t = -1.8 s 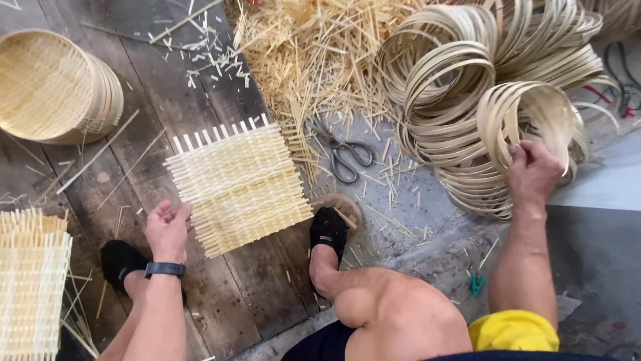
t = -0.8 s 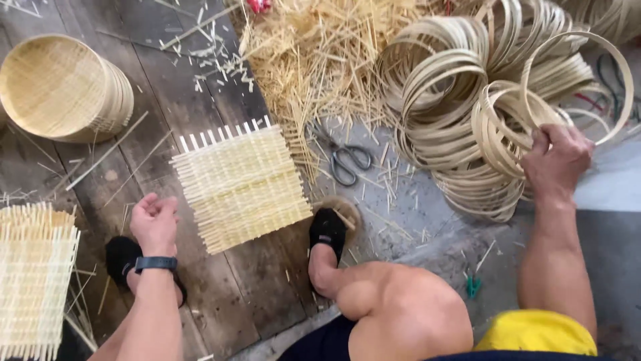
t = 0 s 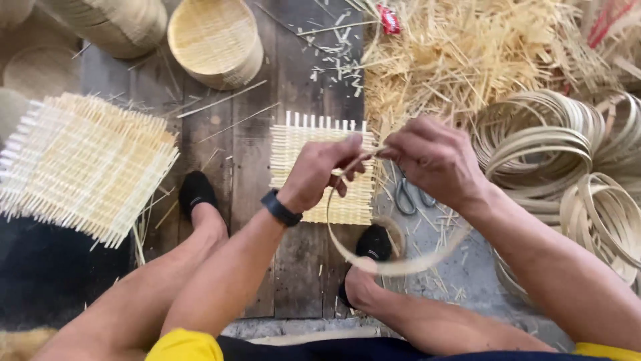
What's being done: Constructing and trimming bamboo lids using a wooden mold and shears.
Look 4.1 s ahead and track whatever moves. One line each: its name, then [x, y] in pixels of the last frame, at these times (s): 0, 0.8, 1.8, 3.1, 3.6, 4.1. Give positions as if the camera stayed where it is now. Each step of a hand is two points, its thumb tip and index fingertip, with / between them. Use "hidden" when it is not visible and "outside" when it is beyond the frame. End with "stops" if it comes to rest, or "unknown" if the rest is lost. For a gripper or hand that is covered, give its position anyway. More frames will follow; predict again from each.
woven bamboo mat: [320, 170] [320, 170] [320, 170] [320, 170] [320, 170] [323, 186]
bamboo hoop: [399, 213] [363, 188] [323, 140] [331, 190] [338, 196] [329, 180]
left hand: [356, 139]/[367, 150] [319, 121]/[337, 163] [256, 127]/[271, 127] unknown
right hand: [387, 147]/[392, 137] [372, 139]/[371, 125] [374, 150]/[372, 145] [364, 180]/[368, 178] [364, 179]/[369, 175] [361, 167]/[363, 165]

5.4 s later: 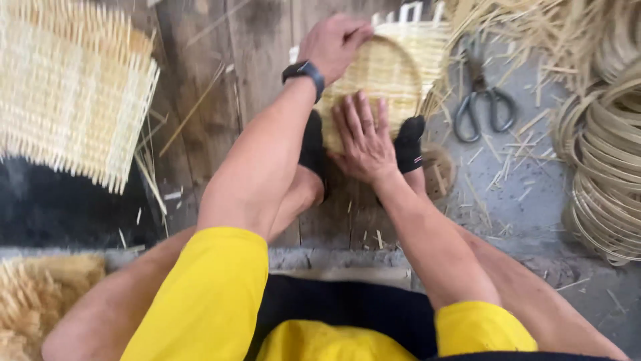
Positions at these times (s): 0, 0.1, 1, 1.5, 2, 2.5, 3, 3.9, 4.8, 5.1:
woven bamboo mat: [379, 82] [378, 80] [386, 88] [350, 93] [363, 99] [368, 101] [381, 115] [382, 107] [384, 114] [384, 119]
bamboo hoop: [371, 92] [368, 95] [381, 86] [344, 97] [360, 100] [366, 101] [379, 113] [383, 109] [384, 117] [384, 121]
round wooden mold: hidden hidden hidden [344, 95] [362, 99] [369, 99] [382, 113] [385, 110] [386, 120] [386, 124]
metal shears: [479, 90] [479, 90] [479, 90] [487, 95] [488, 136] [441, 109] [435, 105] [442, 101] [444, 111] [438, 106]
left hand: [369, 30]/[366, 31] [364, 35]/[364, 36] [375, 84]/[371, 62] [322, 137]/[326, 124] [392, 128]/[372, 64] [395, 138]/[377, 75] [378, 141]/[403, 87] [397, 139]/[357, 88] [386, 156]/[380, 86] [370, 158]/[394, 90]
right hand: [331, 147]/[340, 104] [345, 136]/[352, 95] [589, 126]/[598, 120] [482, 131]/[511, 108] [459, 160]/[475, 154] [440, 133]/[466, 117] [451, 123]/[470, 114] [449, 127]/[472, 115] [454, 124]/[475, 117] [452, 124]/[475, 110]

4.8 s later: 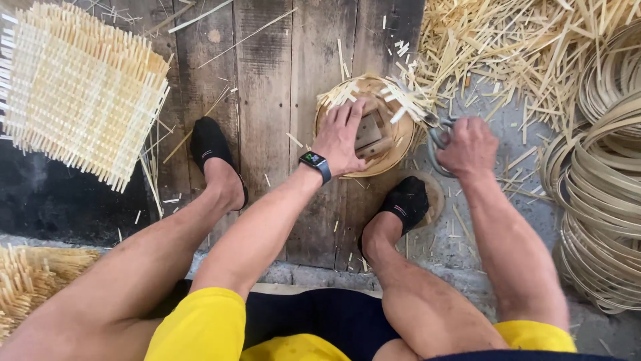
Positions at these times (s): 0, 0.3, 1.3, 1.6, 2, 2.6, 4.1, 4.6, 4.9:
woven bamboo mat: [367, 122] [367, 127] [364, 125] [363, 126] [355, 123] [362, 129] [356, 128] [356, 134] [351, 134]
bamboo hoop: [366, 125] [367, 129] [365, 127] [364, 128] [355, 127] [362, 133] [356, 128] [356, 134] [351, 134]
round wooden mold: [368, 128] [369, 132] [368, 127] [367, 130] [358, 128] [364, 134] [358, 129] [358, 135] [354, 135]
metal shears: [434, 123] [426, 118] [433, 117] [434, 120] [430, 121] [421, 119] [427, 117] [419, 116] [461, 107]
left hand: [367, 163]/[360, 95] [353, 164]/[374, 101] [363, 166]/[383, 108] [355, 166]/[385, 111] [368, 161]/[379, 107] [368, 170]/[390, 120] [361, 172]/[388, 117] [347, 165]/[387, 150] [359, 152]/[377, 129]
right hand: [441, 136]/[463, 129] [437, 135]/[459, 122] [448, 135]/[459, 133] [436, 137]/[457, 127] [445, 134]/[457, 133] [426, 134]/[453, 122] [447, 133]/[460, 131] [431, 134]/[452, 124] [448, 135]/[475, 133]

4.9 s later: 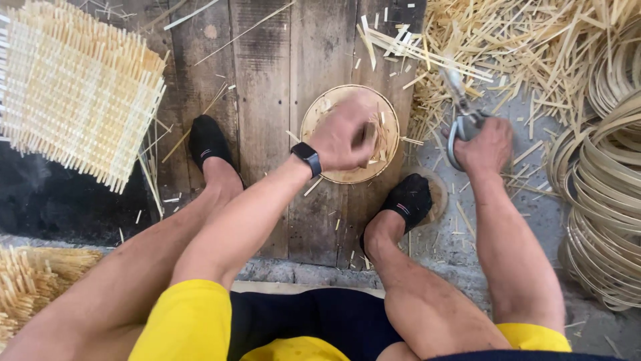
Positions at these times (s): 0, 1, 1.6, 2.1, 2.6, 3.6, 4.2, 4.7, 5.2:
woven bamboo mat: [351, 133] [367, 139] [369, 118] [373, 101] [389, 108] outside outside outside outside
bamboo hoop: [351, 133] [367, 139] [369, 118] [372, 101] [389, 108] outside outside outside outside
round wooden mold: [355, 134] [364, 143] [368, 116] [377, 116] [394, 138] [440, 144] [430, 143] [359, 104] [338, 93]
metal shears: [462, 105] [472, 113] stops
woven bamboo mat: [78, 98] [78, 98] [78, 98] [78, 98] [78, 98] [78, 98] [78, 98] [78, 98] [55, 76]
left hand: [359, 151]/[377, 127] [326, 112]/[323, 110] [331, 141]/[337, 139] [336, 139]/[338, 128] [374, 104]/[380, 94] [289, 65]/[300, 52] outside [326, 103]/[328, 99] [121, 113]/[100, 97]
right hand: [450, 133]/[477, 131] [410, 151]/[413, 149] [404, 155]/[398, 155] [415, 142]/[409, 131] [400, 142]/[418, 122] [478, 161]/[464, 134] [468, 158]/[458, 131] [417, 107]/[396, 92] [387, 125]/[377, 132]

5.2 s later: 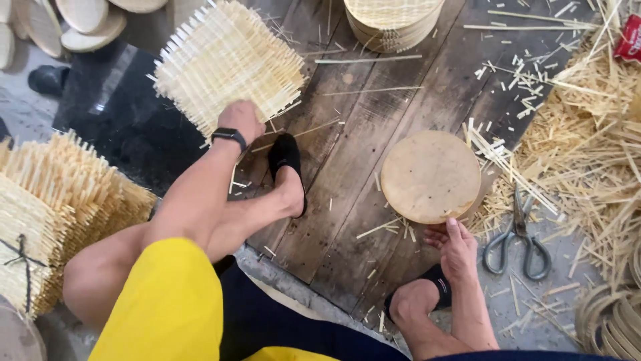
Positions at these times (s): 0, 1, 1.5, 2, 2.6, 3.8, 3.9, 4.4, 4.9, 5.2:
woven bamboo mat: [228, 70] [432, 185] [413, 181] [436, 200] stops
bamboo hoop: hidden hidden hidden outside [601, 273] [485, 204] [476, 209] [450, 182] [425, 195] [424, 196]
left hand: [255, 115]/[248, 98] [387, 171]/[381, 165] [365, 172]/[362, 167] [357, 150]/[340, 137] [540, 231]/[561, 204] [420, 139]/[432, 155] [430, 144]/[436, 164] [393, 148]/[404, 142] [384, 175]/[383, 168] [383, 174]/[381, 169]
right hand: [452, 218]/[440, 220] [466, 210]/[475, 206] [449, 209]/[460, 209] outside outside [596, 220]/[559, 228] [582, 212]/[555, 233] [497, 211]/[504, 209] [471, 212]/[480, 209] [471, 212]/[479, 210]

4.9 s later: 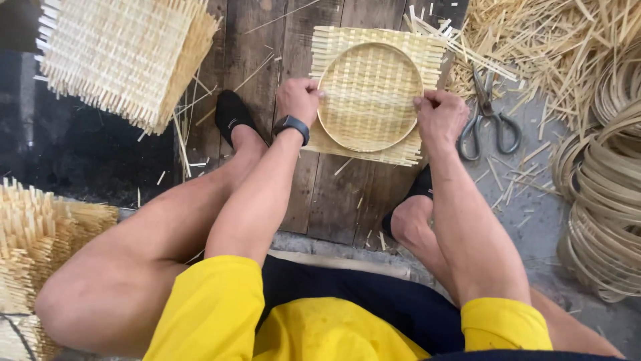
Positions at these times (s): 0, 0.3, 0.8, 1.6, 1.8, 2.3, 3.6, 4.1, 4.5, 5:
round wooden mold: hidden hidden hidden hidden hidden hidden [393, 67] [376, 96] [386, 95] [392, 104]
metal shears: [486, 112] [486, 112] [486, 112] [486, 112] [486, 112] [486, 112] [486, 112] [485, 121] [482, 137] [533, 104]
woven bamboo mat: [373, 95] [373, 95] [373, 95] [397, 80] [392, 90] [376, 94] [396, 87] [381, 96] [395, 93] [404, 99]
bamboo hoop: [370, 97] [369, 99] [370, 105] [384, 96] [379, 107] [374, 101] [385, 85] [373, 100] [382, 97] [391, 103]
left hand: [322, 92]/[318, 84] [321, 92]/[316, 87] [321, 97]/[317, 91] [369, 55]/[379, 46] [370, 58]/[375, 57] [378, 45]/[378, 50] [381, 116]/[388, 101] [407, 104]/[351, 70] [398, 117]/[400, 58] [382, 133]/[419, 98]
right hand: [419, 98]/[426, 92] [418, 99]/[426, 94] [421, 105]/[430, 101] [338, 152]/[352, 111] [339, 147]/[347, 114] [397, 58]/[400, 40] [551, 139]/[557, 136] [469, 149]/[491, 138] [454, 159]/[465, 160] [484, 128]/[490, 129]

